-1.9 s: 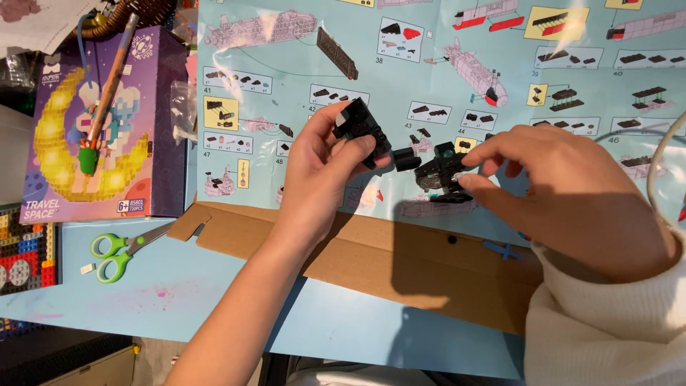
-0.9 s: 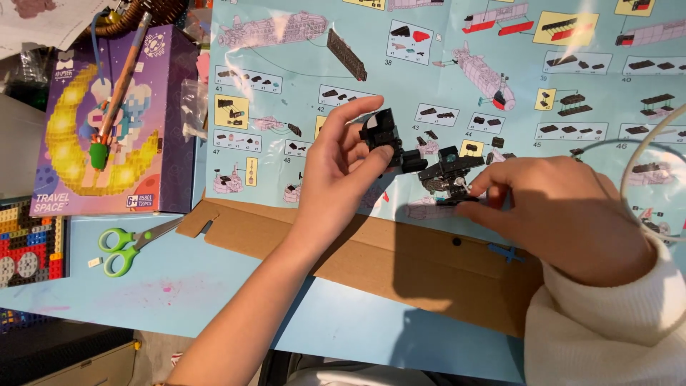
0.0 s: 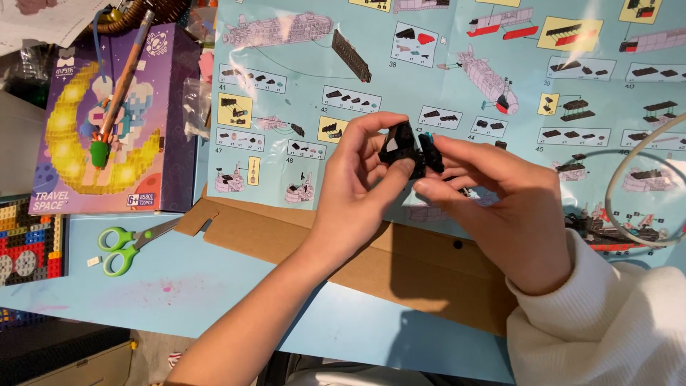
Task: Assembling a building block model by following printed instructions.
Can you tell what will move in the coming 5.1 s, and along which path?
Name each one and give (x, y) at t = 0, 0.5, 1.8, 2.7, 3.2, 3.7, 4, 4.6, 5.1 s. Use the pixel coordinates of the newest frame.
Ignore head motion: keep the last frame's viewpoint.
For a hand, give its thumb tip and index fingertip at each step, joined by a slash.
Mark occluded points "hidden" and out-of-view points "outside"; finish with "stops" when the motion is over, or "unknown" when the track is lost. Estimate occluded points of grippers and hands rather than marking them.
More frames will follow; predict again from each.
black brick model body: (400, 147) (383, 137) (443, 123) (427, 128) (433, 133) (428, 133) (429, 135) (424, 130) (423, 130)
black side piece with teal stud: (431, 152) (427, 249) (472, 118) (451, 132) (455, 133) (451, 135) (451, 137) (446, 136) (444, 135)
left hand: (407, 161)/(404, 124) (390, 151)/(384, 115) (454, 136)/(441, 93) (431, 140)/(427, 100) (437, 150)/(438, 105) (432, 147)/(432, 102) (431, 151)/(432, 107) (428, 142)/(414, 107) (424, 143)/(415, 109)
right hand: (424, 189)/(432, 140) (459, 168)/(450, 158) (481, 118)/(476, 104) (465, 130)/(450, 123) (470, 132)/(455, 130) (465, 137)/(454, 131) (464, 138)/(456, 135) (453, 145)/(448, 128) (453, 146)/(445, 130)

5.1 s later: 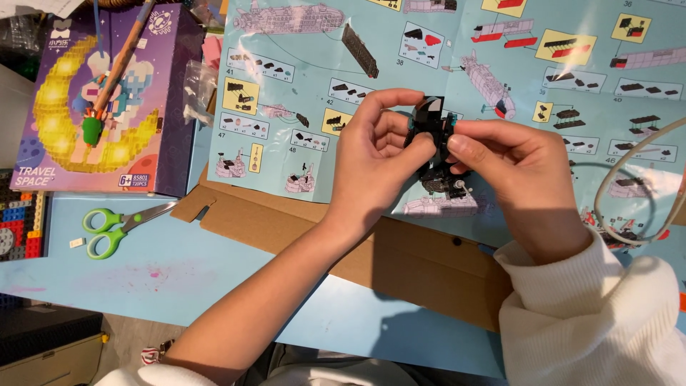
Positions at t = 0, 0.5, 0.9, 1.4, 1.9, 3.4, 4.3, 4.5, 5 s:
black brick model body: (428, 124) (427, 122) (426, 121) (431, 124) (432, 125) (434, 131) (430, 126) (400, 102) (388, 97)
black side piece with teal stud: (449, 130) (446, 129) (446, 130) (452, 129) (454, 128) (452, 139) (452, 132) (424, 111) (412, 106)
left hand: (429, 137)/(421, 104) (426, 136)/(421, 101) (425, 136)/(421, 101) (428, 140)/(425, 104) (432, 143)/(427, 106) (433, 144)/(429, 113) (431, 142)/(439, 98) (404, 118)/(400, 76) (393, 112)/(388, 77)
right hand: (454, 142)/(447, 127) (451, 142)/(445, 128) (451, 144)/(447, 130) (456, 140)/(452, 124) (460, 139)/(456, 125) (455, 149)/(455, 143) (456, 144)/(459, 123) (480, 132)/(475, 113) (457, 157)/(453, 136)

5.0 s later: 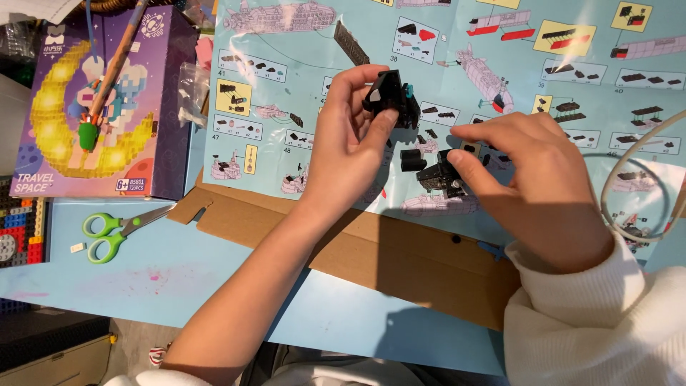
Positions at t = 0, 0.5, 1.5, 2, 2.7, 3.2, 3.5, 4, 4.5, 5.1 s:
black brick model body: (387, 95) (381, 93) (444, 108) (449, 108) (449, 109) (441, 112) (438, 114) (443, 117) (444, 118) (454, 138)
black side piece with teal stud: (412, 104) (405, 94) hidden hidden hidden hidden hidden hidden hidden (490, 111)
black brick section with gray masts: (447, 174) (462, 167) (468, 127) (472, 128) (476, 127) (470, 125) (470, 127) (470, 129) (472, 131) (501, 131)
left hand: (392, 111)/(386, 75) (387, 105)/(374, 70) (426, 133)/(444, 76) (433, 136)/(449, 79) (438, 134)/(446, 81) (425, 123)/(443, 92) (425, 121)/(433, 92) (434, 127)/(445, 92) (435, 126)/(446, 94) (470, 171)/(463, 109)
right hand: (459, 155)/(454, 133) (454, 189)/(459, 140) (458, 151)/(493, 111) (466, 147)/(491, 110) (485, 134)/(488, 103) (472, 143)/(480, 105) (469, 143)/(483, 108) (472, 141)/(481, 112) (473, 146)/(482, 114) (490, 158)/(487, 140)

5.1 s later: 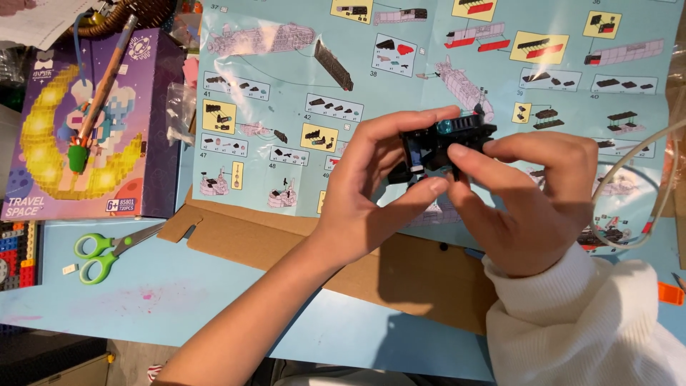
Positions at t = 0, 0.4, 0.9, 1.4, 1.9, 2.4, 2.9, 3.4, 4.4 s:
black brick model body: (427, 152) (418, 139) (419, 145) (420, 121) (420, 125) (420, 126) (425, 132) stops
black side piece with teal stud: (459, 125) (443, 117) (445, 125) hidden hidden hidden hidden hidden hidden
black brick section with gray masts: (467, 146) (466, 162) (466, 165) (451, 121) (472, 122) (453, 122) (463, 127) (455, 126) (460, 133)
left hand: (442, 184)/(431, 125) (425, 166)/(407, 107) (420, 175)/(414, 115) (410, 147)/(410, 95) (401, 138)/(407, 97) (413, 146)/(410, 113) (409, 140)/(410, 129) (410, 145)/(410, 123) (404, 136)/(412, 124)
right hand: (463, 170)/(459, 153) (459, 194)/(523, 117) (471, 186)/(477, 133) (477, 138)/(484, 125) (502, 131)/(488, 118) (484, 131)/(478, 127) (485, 128)/(482, 139) (481, 137)/(488, 134) (486, 136)/(484, 127)

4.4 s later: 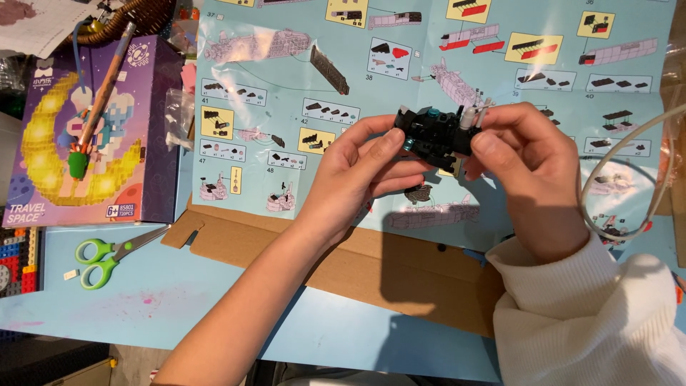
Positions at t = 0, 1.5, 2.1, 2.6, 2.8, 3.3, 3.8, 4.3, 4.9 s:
black brick model body: (420, 133) (431, 169) (433, 152) (419, 125) (413, 124) (424, 134) (414, 135) (428, 145) (411, 144)
black side piece with teal stud: hidden hidden hidden (422, 109) (420, 103) (430, 113) (433, 115) (436, 117) (425, 119)
black brick section with gray masts: (456, 134) (458, 177) (481, 175) (463, 163) (483, 149) (484, 116) (446, 133) (455, 136) (447, 146)
left hand: (400, 138)/(408, 126) (421, 163)/(434, 138) (414, 157)/(420, 126) (397, 141)/(398, 115) (397, 148)/(392, 112) (402, 154)/(403, 121) (417, 169)/(404, 125) (430, 177)/(418, 127) (420, 174)/(394, 125)
right hand: (481, 137)/(479, 128) (467, 142)/(460, 132) (493, 120)/(471, 130) (480, 138)/(456, 124) (513, 129)/(479, 107) (525, 111)/(506, 93) (476, 137)/(475, 120) (468, 148)/(485, 119) (493, 159)/(482, 119)

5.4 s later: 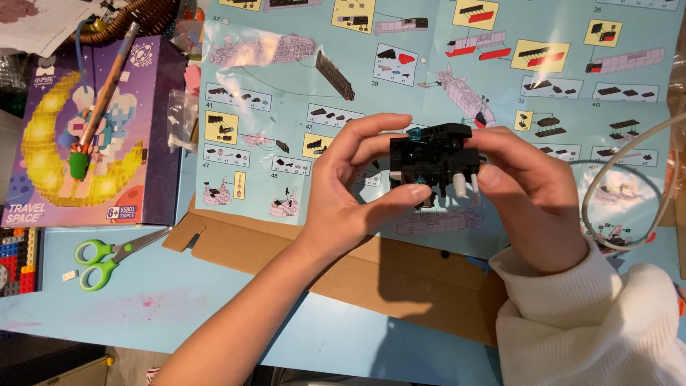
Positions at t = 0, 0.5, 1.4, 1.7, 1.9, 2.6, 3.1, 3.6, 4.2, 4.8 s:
black brick model body: (418, 159) (421, 170) (434, 188) (432, 184) (431, 183) (425, 182) (422, 155) (415, 163) (406, 149) (365, 112)
black side piece with teal stud: (439, 133) (446, 145) (460, 166) (457, 160) (457, 160) (449, 162) (444, 131) (436, 140) (425, 126) (384, 100)
black brick section with gray masts: (459, 165) (462, 178) (469, 187) (469, 187) (470, 194) (463, 194) (457, 159) (454, 166) (445, 151) (392, 126)
left hand: (422, 192)/(405, 124) (427, 203)/(411, 124) (442, 212)/(427, 144) (436, 214)/(417, 141) (430, 219)/(420, 134) (423, 213)/(419, 139) (425, 182)/(423, 126) (424, 185)/(420, 156) (413, 174)/(407, 152) (372, 131)/(368, 116)
right hand: (486, 169)/(466, 144) (493, 186)/(462, 149) (454, 208)/(453, 159) (464, 219)/(458, 155) (491, 210)/(469, 161) (486, 200)/(459, 163) (476, 166)/(455, 141) (475, 172)/(443, 152) (478, 171)/(443, 128) (408, 196)/(408, 171)

